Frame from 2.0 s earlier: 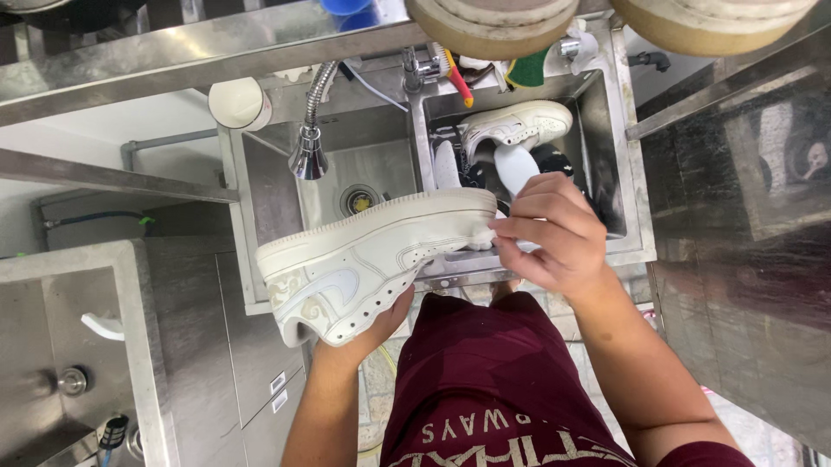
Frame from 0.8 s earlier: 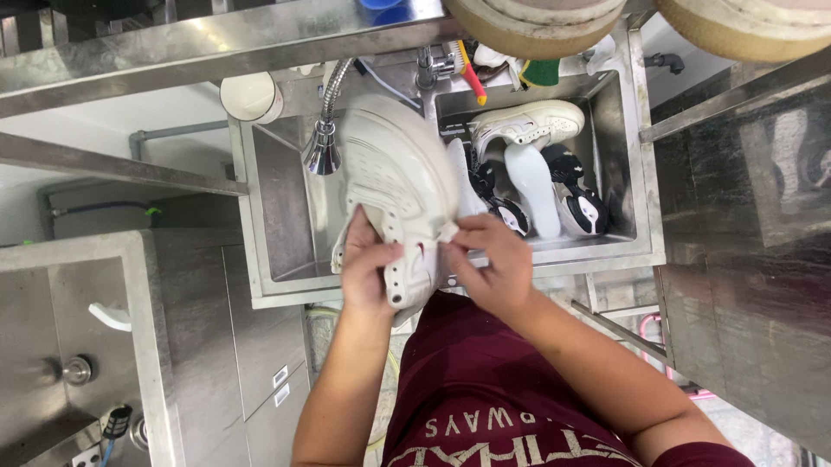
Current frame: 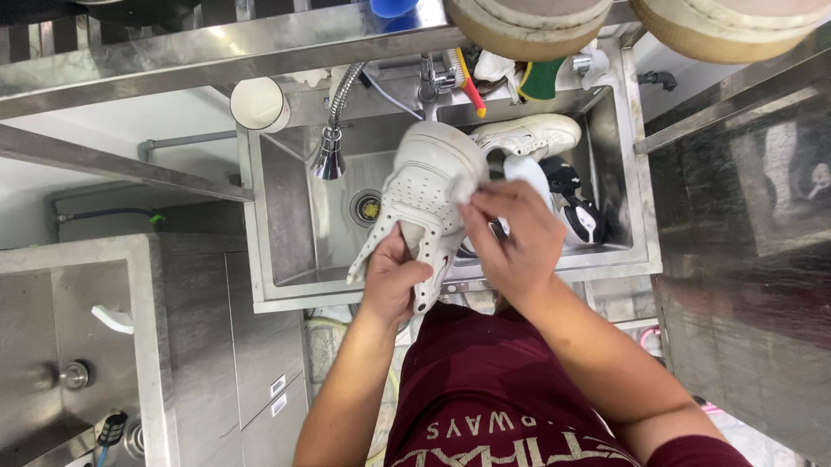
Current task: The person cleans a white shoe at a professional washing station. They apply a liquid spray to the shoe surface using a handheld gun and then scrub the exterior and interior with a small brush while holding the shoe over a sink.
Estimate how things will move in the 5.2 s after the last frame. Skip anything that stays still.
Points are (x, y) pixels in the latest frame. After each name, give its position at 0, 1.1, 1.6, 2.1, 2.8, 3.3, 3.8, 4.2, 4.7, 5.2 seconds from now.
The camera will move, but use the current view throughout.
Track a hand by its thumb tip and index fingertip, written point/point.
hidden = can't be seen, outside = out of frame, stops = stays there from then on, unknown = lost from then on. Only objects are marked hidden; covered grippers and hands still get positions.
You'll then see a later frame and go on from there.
white leather sneaker: (426, 208) (434, 227) (452, 274) (474, 307) (447, 256) (469, 280) (486, 306) (492, 316) (471, 300) (423, 305)
small white cleaning sponge: (462, 189) (474, 206) (582, 239) hidden hidden hidden hidden hidden hidden hidden
left hand: (427, 269)/(427, 203) (433, 287)/(445, 246) (420, 336)/(446, 302) (419, 365)/(458, 319) (410, 319)/(439, 253) (423, 317)/(394, 256) (539, 368)/(505, 286) (488, 319)/(501, 294) (484, 347)/(506, 302) (464, 346)/(406, 284)
right hand: (459, 202)/(473, 195) (474, 216)/(488, 212) (566, 259)/(586, 248) (514, 348)/(515, 260) (461, 341)/(466, 243) (477, 323)/(481, 261) (487, 305)/(489, 275) (481, 308)/(484, 265) (467, 303)/(456, 267) (425, 322)/(418, 271)

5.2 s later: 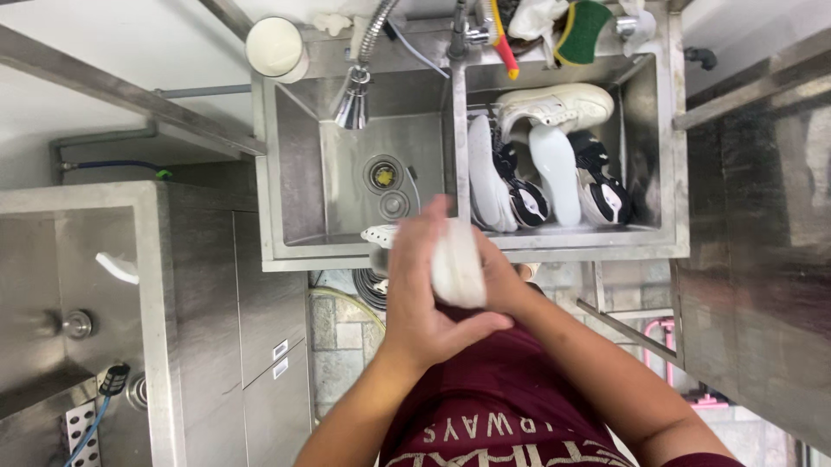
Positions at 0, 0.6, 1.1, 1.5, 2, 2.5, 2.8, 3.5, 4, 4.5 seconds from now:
white leather sneaker: (444, 262) (375, 262) (386, 246) (362, 237) (351, 244) (426, 227) (452, 221) (472, 216) stops
small white cleaning sponge: hidden (486, 89) (565, 121) hidden hidden hidden hidden hidden hidden hidden
pale blue toothbrush: (414, 188) (414, 188) (414, 188) (414, 188) (415, 170) (505, 173) (524, 203) (536, 147) (538, 179) (509, 192)
left hand: (492, 303)/(435, 231) (415, 281)/(405, 228) (421, 265)/(424, 223) (397, 260)/(389, 211) (382, 263)/(370, 215) (439, 263)/(445, 205) (467, 254)/(471, 193) (506, 235)/(483, 189) (513, 227)/(487, 191) (505, 223)/(479, 192)
right hand: (441, 284)/(437, 231) (475, 98)/(485, 93) (551, 122)/(554, 121) (412, 201)/(407, 192) (418, 194)/(423, 189) (524, 190)/(519, 182) (539, 212)/(539, 209) (552, 168)/(549, 159) (580, 190)/(542, 192) (545, 197)/(516, 198)

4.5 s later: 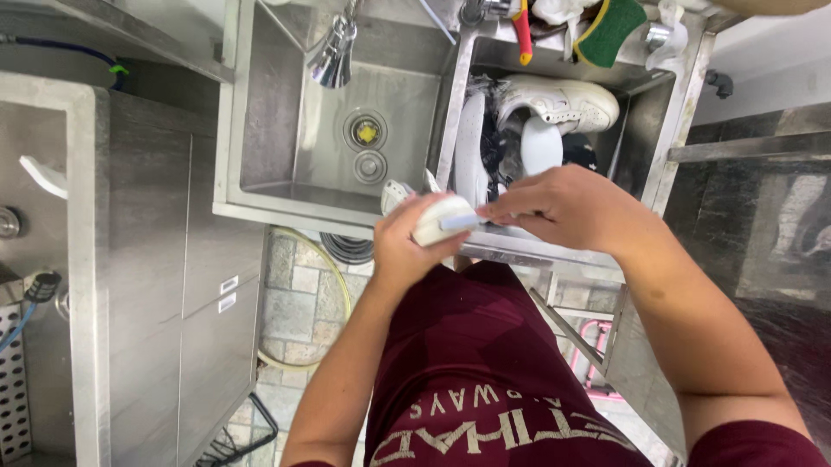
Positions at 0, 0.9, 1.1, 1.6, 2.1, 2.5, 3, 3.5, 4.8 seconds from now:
white leather sneaker: (432, 217) (427, 212) (427, 211) (428, 214) (431, 207) (410, 212) (405, 196) (420, 196) (419, 226)
pale blue toothbrush: (467, 222) (480, 216) (454, 233) (487, 219) (471, 225) (473, 211) (438, 216) (519, 159) (473, 319)
left hand: (466, 232)/(448, 193) (462, 234)/(444, 193) (467, 234)/(451, 194) (462, 235)/(447, 194) (463, 230)/(447, 190) (438, 227)/(419, 187) (424, 215)/(392, 178) (322, 212)/(322, 161) (353, 187)/(365, 147)
right hand: (512, 217)/(483, 211) (507, 213)/(476, 206) (483, 221)/(460, 217) (516, 211)/(484, 206) (494, 216)/(469, 207) (485, 212)/(472, 201) (451, 227)/(449, 224) (517, 173)/(496, 185) (469, 306)/(477, 296)

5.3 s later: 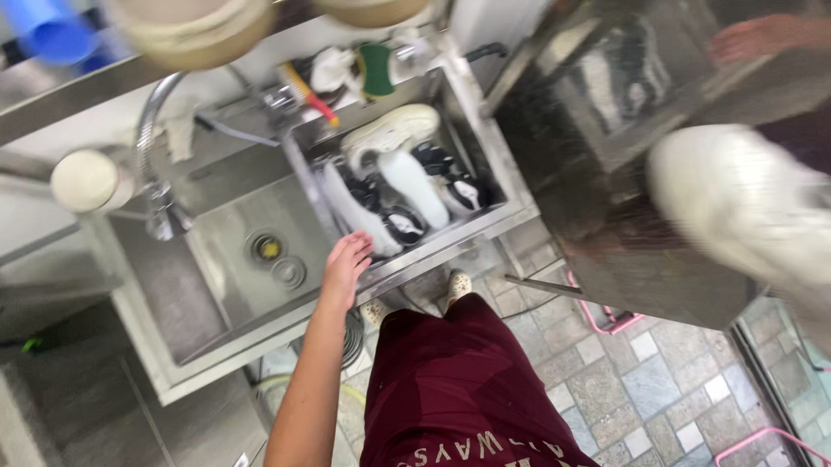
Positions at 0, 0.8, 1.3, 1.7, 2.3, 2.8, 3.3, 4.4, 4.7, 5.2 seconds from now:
white leather sneaker: (506, 260) (728, 220) (745, 229) (724, 240) (671, 223) (686, 216) (727, 137) (745, 128) (745, 128) hidden
pale blue toothbrush: (575, 282) (798, 246) outside outside (779, 279) (830, 266) (828, 175) (762, 333) (533, 368) (372, 360)
pair of brown patterned slip-on shoes: hidden hidden (690, 202) (690, 202) (664, 195) (648, 199) (633, 211) (798, 240) hidden hidden
left hand: (358, 242)/(363, 234) (413, 258)/(411, 253) (452, 300)/(449, 294) (719, 407)/(714, 386) (685, 222)/(647, 220) (660, 228)/(645, 224) (643, 241)/(637, 230) (788, 368)/(778, 367) (568, 393)/(572, 389) (402, 384)/(406, 379)

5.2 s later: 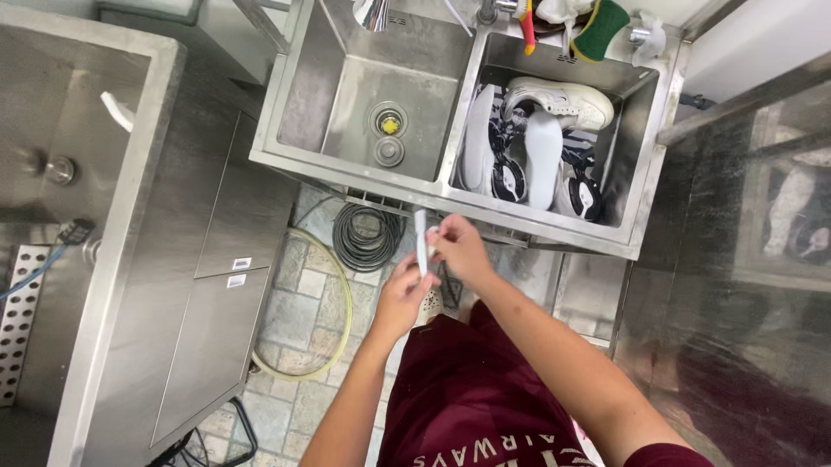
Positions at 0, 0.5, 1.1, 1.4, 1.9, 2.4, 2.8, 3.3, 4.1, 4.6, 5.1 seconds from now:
white leather sneaker: (560, 102) (560, 102) (560, 102) (558, 110) (546, 129) (560, 156) (590, 106) (602, 67) (654, 49) (629, 35) (522, 63)
small white cleaning sponge: (432, 235) (398, 184) (394, 172) (407, 177) (412, 177) (421, 161) (421, 161) (421, 161) (421, 161) hidden hidden
pale blue toothbrush: (421, 244) (432, 160) (425, 145) (425, 145) (425, 145) (425, 145) (425, 145) (425, 145) (425, 145) (425, 145) hidden
left hand: (429, 279)/(433, 279) (419, 182)/(411, 185) (406, 175)/(401, 174) (413, 174)/(415, 175) (411, 170)/(410, 174) (516, 134)/(514, 121) (602, 135)/(576, 86) (622, 117)/(576, 47) (596, 6)/outside (462, 122)/(460, 119) (302, 338)/(305, 332)
right hand: (432, 232)/(441, 231) (427, 170)/(425, 176) (464, 140)/(466, 140) (556, 109)/(536, 120) (581, 131)/(567, 117) (583, 147)/(565, 134) (594, 135)/(577, 124) (617, 100)/(578, 94) (706, 63)/(679, 57) (619, 116)/(684, 62) (519, 136)/(575, 97)

